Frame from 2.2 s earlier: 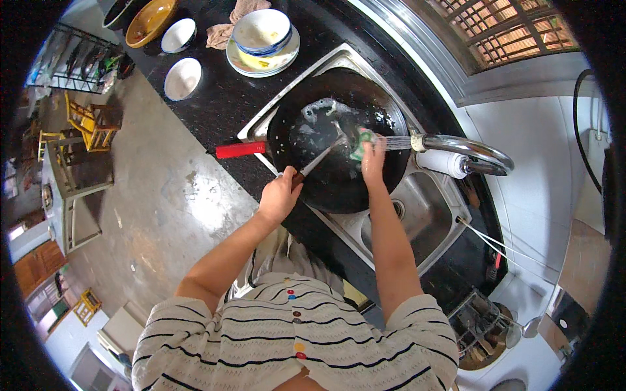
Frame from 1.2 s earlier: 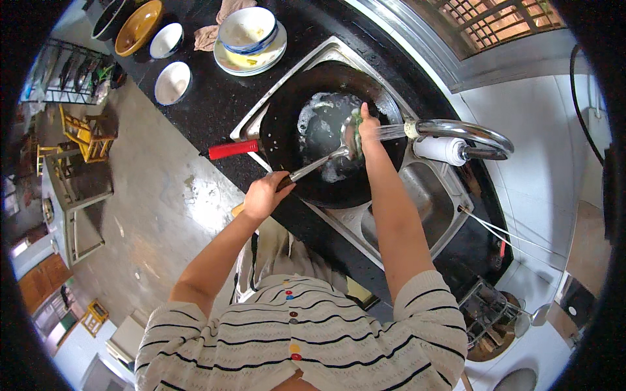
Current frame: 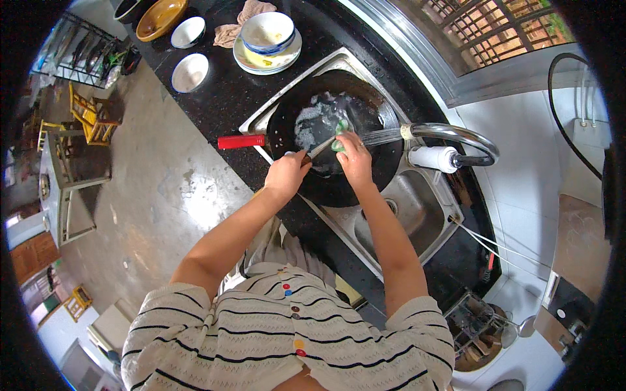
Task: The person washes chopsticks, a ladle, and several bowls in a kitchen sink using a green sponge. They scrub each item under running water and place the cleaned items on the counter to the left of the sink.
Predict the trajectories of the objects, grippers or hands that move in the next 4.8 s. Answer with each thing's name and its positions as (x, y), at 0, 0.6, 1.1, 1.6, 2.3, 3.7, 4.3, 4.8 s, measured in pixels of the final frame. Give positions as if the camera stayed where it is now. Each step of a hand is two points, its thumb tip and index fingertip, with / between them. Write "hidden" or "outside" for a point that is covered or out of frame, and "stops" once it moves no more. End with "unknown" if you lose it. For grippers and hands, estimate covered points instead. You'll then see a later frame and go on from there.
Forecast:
metal spatula with wooden handle: (317, 151) (314, 145) (320, 143) (335, 141) (322, 158) (322, 156) (300, 151) (311, 159)
green sponge: (340, 137) (345, 123) (349, 139) (336, 137) (348, 117) (367, 109) (352, 126) (342, 124)
left hand: (308, 165)/(303, 156) (306, 161)/(299, 155) (315, 161)/(309, 147) (326, 166)/(320, 156) (315, 159)/(314, 174) (313, 155)/(318, 171) (297, 164)/(286, 161) (305, 168)/(296, 164)
right hand: (344, 151)/(342, 136) (350, 127)/(348, 119) (348, 146)/(351, 141) (341, 133)/(337, 131) (346, 119)/(359, 120) (364, 107)/(368, 114) (340, 139)/(346, 123) (337, 127)/(343, 119)

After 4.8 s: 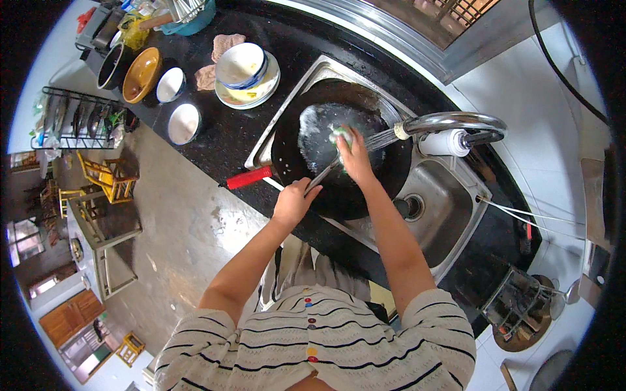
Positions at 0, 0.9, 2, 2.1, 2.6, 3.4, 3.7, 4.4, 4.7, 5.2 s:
metal spatula with wooden handle: (321, 177) (305, 179) (324, 184) (325, 184) (314, 182) (423, 222) (425, 222) (429, 230) stops
green sponge: (341, 135) (361, 118) (363, 139) (366, 141) (358, 162) (341, 157) stops
white bowl with blue flowers: (241, 65) (241, 65) (241, 65) (241, 65) (241, 65) (241, 65) (241, 65) (243, 64) (236, 58) (313, 131)
left hand: (317, 188)/(308, 186) (296, 195)/(290, 190) (320, 193)/(309, 191) (317, 194)/(307, 190) (303, 195)/(296, 192) (416, 226)/(413, 222) (337, 157)/(329, 145) (229, 79)/(227, 62) (228, 74)/(225, 47) (303, 141)/(302, 112)
right hand: (338, 139)/(344, 128) (354, 118)/(366, 115) (362, 135)/(365, 130) (360, 135)/(365, 134) (365, 138)/(364, 145) (417, 240)/(421, 234) (421, 233)/(425, 232) (284, 96)/(292, 85) (268, 72)/(271, 55) (338, 164)/(347, 150)

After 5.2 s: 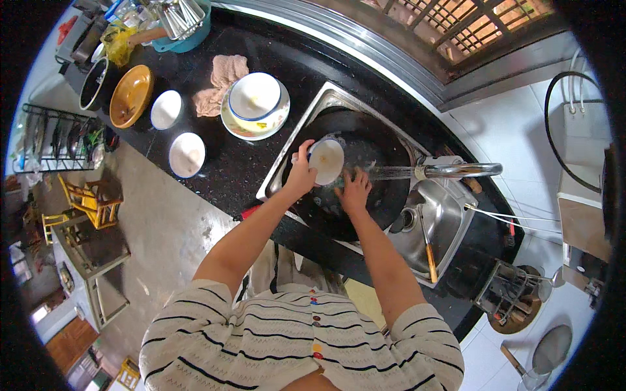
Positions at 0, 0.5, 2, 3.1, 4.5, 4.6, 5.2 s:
green sponge: (344, 179) (342, 164) (347, 172) (347, 173) (352, 161) (357, 159) (357, 168)
white bowl with blue flowers: (326, 161) (337, 169) (338, 180) (340, 173) (330, 175) (331, 173) (346, 162)
left hand: (313, 169)/(312, 141) (336, 168)/(327, 158) (328, 181)/(325, 162) (335, 177)/(326, 159) (320, 173)/(323, 157) (318, 173)/(320, 156) (348, 174)/(350, 168)
right hand: (341, 186)/(349, 172) (341, 168)/(350, 158) (346, 178)/(346, 175) (352, 185)/(348, 169) (358, 164)/(361, 159) (362, 162)/(365, 156) (348, 179)/(357, 170)

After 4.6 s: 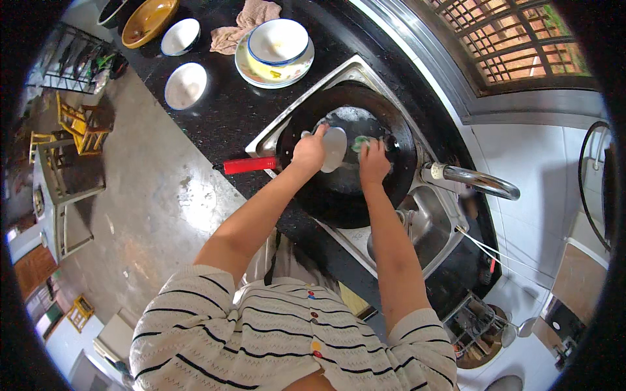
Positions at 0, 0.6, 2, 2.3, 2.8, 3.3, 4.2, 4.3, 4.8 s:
green sponge: (361, 144) (363, 155) (355, 153) (371, 154) (377, 151) (373, 154) (349, 143) (345, 141) (358, 152)
white bowl with blue flowers: (332, 149) (350, 142) (329, 147) (336, 147) (352, 161) (344, 164) (338, 148) (336, 148) (344, 148)
left hand: (317, 144)/(324, 128) (348, 155)/(351, 150) (334, 142)/(332, 142) (343, 142)/(341, 145) (355, 161)/(355, 159) (337, 149)/(351, 160) (341, 149)/(333, 140) (338, 147)/(332, 139) (330, 148)/(335, 131)
right hand: (366, 147)/(371, 142) (349, 158)/(361, 151) (346, 166)/(352, 148) (356, 155)/(363, 150) (376, 138)/(364, 143) (373, 141)/(364, 149) (346, 147)/(351, 144) (343, 146)/(347, 140) (353, 158)/(349, 149)

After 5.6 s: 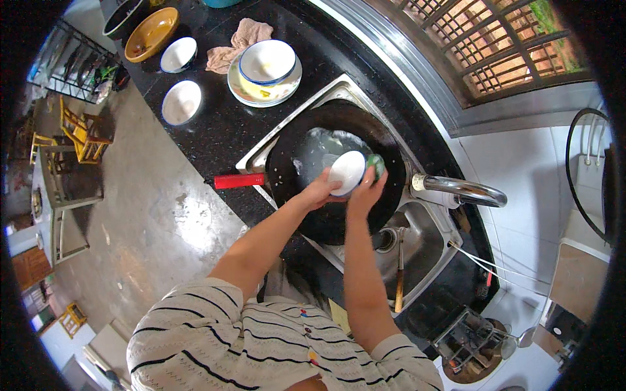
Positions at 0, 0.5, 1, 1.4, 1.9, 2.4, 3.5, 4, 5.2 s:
green sponge: (375, 166) (353, 163) (334, 160) (320, 159) (315, 152) (315, 152) (346, 164) (328, 161) (358, 154)
white bowl with blue flowers: (346, 173) (345, 169) (340, 161) (295, 137) (240, 127) (227, 125) stops
white bowl with blue rim and flowers: (267, 62) (267, 62) (267, 62) (267, 62) (267, 62) (266, 61) (326, 153) (336, 168) (323, 172)
left hand: (342, 182)/(340, 169) (338, 172)/(345, 178) (322, 159)/(319, 154) (275, 145)/(273, 135) (236, 141)/(239, 142) (225, 143)/(215, 143) (316, 162)/(314, 140) (324, 159)/(320, 153) (313, 168)/(314, 150)
right hand: (369, 167)/(373, 160) (370, 170)/(352, 165) (348, 160)/(357, 155) (330, 148)/(346, 149) (323, 87)/(331, 89) (299, 62)/(305, 50) (338, 169)/(353, 161) (327, 161)/(323, 159) (349, 173)/(351, 162)

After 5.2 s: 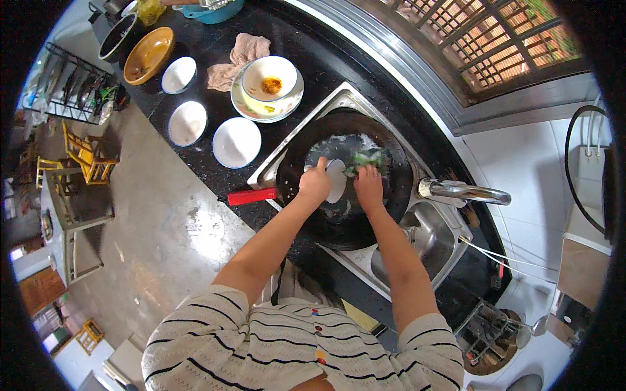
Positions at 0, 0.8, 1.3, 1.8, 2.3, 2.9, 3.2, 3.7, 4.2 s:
green sponge: (365, 160) (347, 173) (356, 173) (348, 160) (347, 179) (357, 167) (350, 178) (354, 171) (369, 176)
white bowl with blue rim and flowers: (333, 181) (347, 192) (353, 164) (343, 176) (347, 168) (344, 174) (349, 170) (345, 155) (354, 170)
left hand: (323, 177)/(322, 159) (339, 187)/(342, 168) (341, 174)/(344, 154) (335, 165)/(340, 154) (332, 173)/(334, 159) (332, 172)/(331, 160) (335, 178)/(336, 161) (331, 165)/(333, 146) (355, 186)/(353, 177)
right hand: (357, 179)/(358, 168) (349, 179)/(342, 160) (355, 166)/(360, 170) (349, 162)/(355, 153) (352, 172)/(365, 170) (349, 161)/(364, 163) (341, 174)/(349, 175) (344, 196)/(357, 173) (354, 195)/(368, 182)

